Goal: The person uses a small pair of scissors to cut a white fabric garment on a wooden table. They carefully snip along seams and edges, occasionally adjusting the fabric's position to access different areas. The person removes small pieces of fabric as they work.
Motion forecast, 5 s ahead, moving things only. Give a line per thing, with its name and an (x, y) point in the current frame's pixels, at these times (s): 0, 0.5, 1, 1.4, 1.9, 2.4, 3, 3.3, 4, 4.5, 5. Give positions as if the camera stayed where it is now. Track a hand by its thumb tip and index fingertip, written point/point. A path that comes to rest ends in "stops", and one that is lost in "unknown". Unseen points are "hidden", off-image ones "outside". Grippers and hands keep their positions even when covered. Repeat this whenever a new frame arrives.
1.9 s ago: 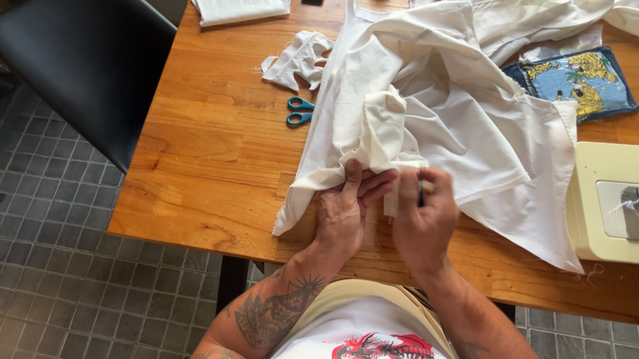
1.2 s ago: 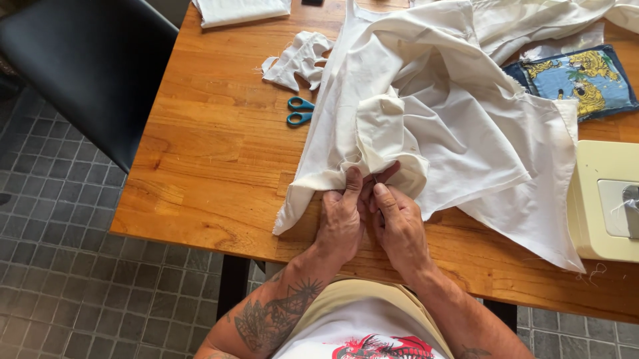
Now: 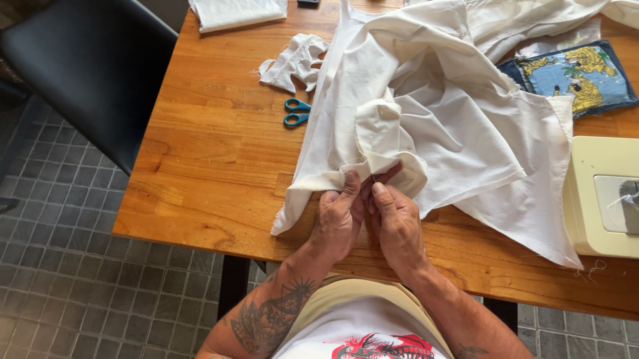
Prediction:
small blue-handled thread snips: (374, 184) (377, 188) (378, 189) (376, 189) (401, 166) (409, 169) (387, 184) (388, 184) (385, 174) stops
left hand: (362, 158)/(388, 179) (359, 160)/(395, 169) (352, 171)/(393, 160) (352, 163)/(393, 158) (335, 167)/(381, 161) (364, 155)/(382, 183) (363, 155)/(384, 150) (366, 139)/(401, 136) (368, 149)/(398, 144) (369, 150)/(400, 143) (365, 153)/(397, 145)
right hand: (377, 185)/(369, 213) (380, 188)/(370, 216) (381, 190)/(371, 216) (378, 189)/(371, 217) (378, 166)/(382, 175) (395, 162)/(391, 175) (391, 173)/(378, 205) (391, 172)/(381, 201) (389, 169)/(382, 199) stops

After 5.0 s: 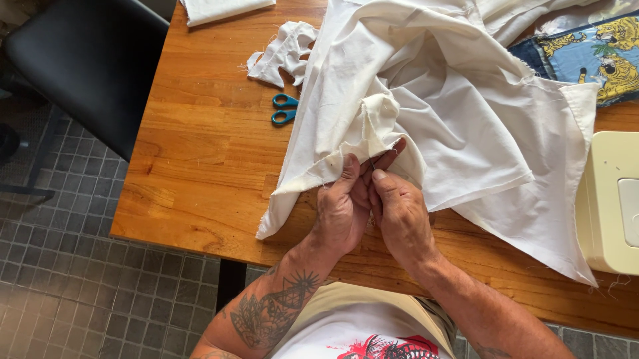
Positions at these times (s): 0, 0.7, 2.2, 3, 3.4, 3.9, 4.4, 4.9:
white fabric garment: (425, 123) (425, 122) (420, 118) (423, 118) (424, 117) (423, 118) (419, 118) (396, 101)
small blue-handled thread snips: (374, 177) (379, 174) (402, 157) (384, 176) (388, 171) (388, 166) (397, 158) (401, 132)
left hand: (352, 155)/(388, 145) (352, 158)/(388, 135) (366, 142)/(378, 158) (369, 145)/(385, 137) (368, 141)/(383, 122) (370, 143)/(387, 123) (363, 129)/(381, 129) (351, 116)/(371, 109)
right hand: (378, 170)/(374, 205) (383, 168)/(377, 202) (388, 144)/(389, 161) (388, 161)/(371, 191) (390, 156)/(379, 189) (388, 156)/(383, 191) (375, 158)/(388, 164) (378, 121)/(392, 123)

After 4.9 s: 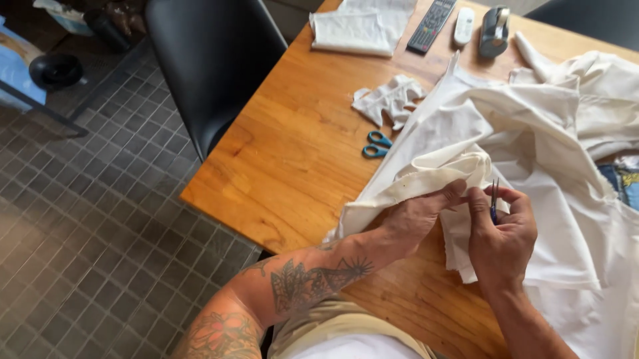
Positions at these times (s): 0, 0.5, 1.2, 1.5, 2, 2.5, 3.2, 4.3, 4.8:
white fabric garment: (504, 179) (514, 172) (502, 183) (513, 183) (512, 183) (515, 179) (510, 184) (519, 180) (510, 186)
small blue-handled thread snips: (494, 205) (491, 190) (457, 202) (455, 199) (455, 196) (504, 192) (482, 196) (448, 190) (448, 189)
left hand: (464, 178)/(476, 177) (453, 158)/(464, 175) (452, 157)/(458, 176) (458, 154)/(471, 178) (449, 157)/(467, 174) (434, 158)/(470, 180) (444, 169)/(448, 184) (450, 145)/(459, 184) (431, 160)/(438, 191)
right hand: (476, 189)/(486, 195) (481, 176)/(477, 183) (469, 188)/(442, 206) (463, 186)/(438, 205) (463, 185)/(440, 207) (487, 174)/(482, 180) (473, 184)/(457, 191) (452, 187)/(434, 210) (455, 186)/(435, 209)

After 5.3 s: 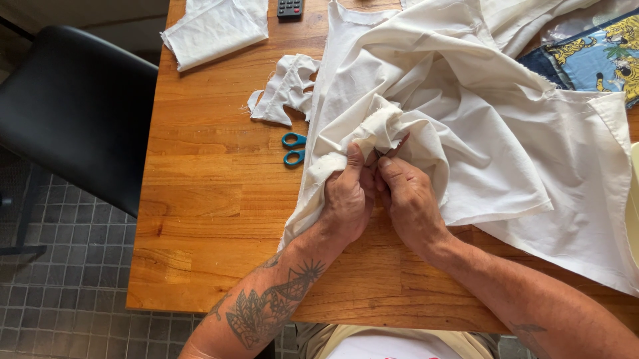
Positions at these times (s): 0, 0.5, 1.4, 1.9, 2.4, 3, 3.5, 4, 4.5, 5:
small blue-handled thread snips: (380, 163) (378, 160) (426, 154) (408, 167) (398, 172) (385, 178) (383, 180) (383, 178) (382, 179) hidden
left hand: (355, 139)/(378, 168) (350, 136)/(382, 156) (354, 142)/(392, 133) (372, 149)/(372, 141) (373, 128)/(391, 138) (376, 125)/(394, 172) (371, 129)/(393, 172) (370, 132)/(393, 163) (366, 135)/(393, 154) (363, 133)/(392, 135)
right hand: (383, 159)/(377, 188) (380, 161)/(377, 188) (403, 139)/(403, 148) (392, 151)/(394, 163) (398, 162)/(383, 192) (387, 161)/(375, 198) (383, 164)/(374, 200) (384, 162)/(374, 198) (384, 161)/(376, 195) (372, 173)/(366, 186)

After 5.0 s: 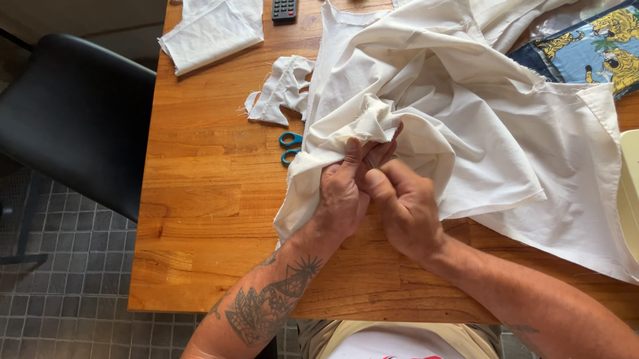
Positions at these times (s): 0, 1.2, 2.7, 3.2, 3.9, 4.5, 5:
small blue-handled thread snips: hidden (431, 144) (429, 153) (429, 144) (435, 143) (423, 138) (385, 187)
left hand: (358, 130)/(387, 131) (376, 142)/(388, 165) (357, 135)/(348, 150) (388, 193)/(375, 156) (419, 185)/(394, 191) (405, 205)/(368, 203) (366, 183)/(331, 184)
right hand: (368, 169)/(363, 182) (413, 138)/(409, 148) (395, 154)/(401, 161) (406, 141)/(414, 153) (413, 131)/(415, 156) (405, 134)/(411, 159) (394, 191)/(408, 221)

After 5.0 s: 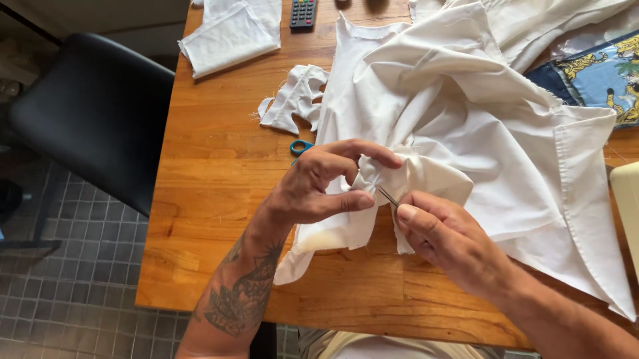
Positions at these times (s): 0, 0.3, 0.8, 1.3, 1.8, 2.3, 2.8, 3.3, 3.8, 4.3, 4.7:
left hand: (375, 198)/(340, 197) (375, 204)/(342, 200) (377, 208)/(345, 203) (377, 213)/(344, 207) (377, 218)/(344, 212) (377, 224)/(345, 213) (378, 224)/(347, 222) (379, 223)/(349, 222) (379, 224)/(349, 221) (382, 219)/(349, 222) (381, 221)/(354, 221)

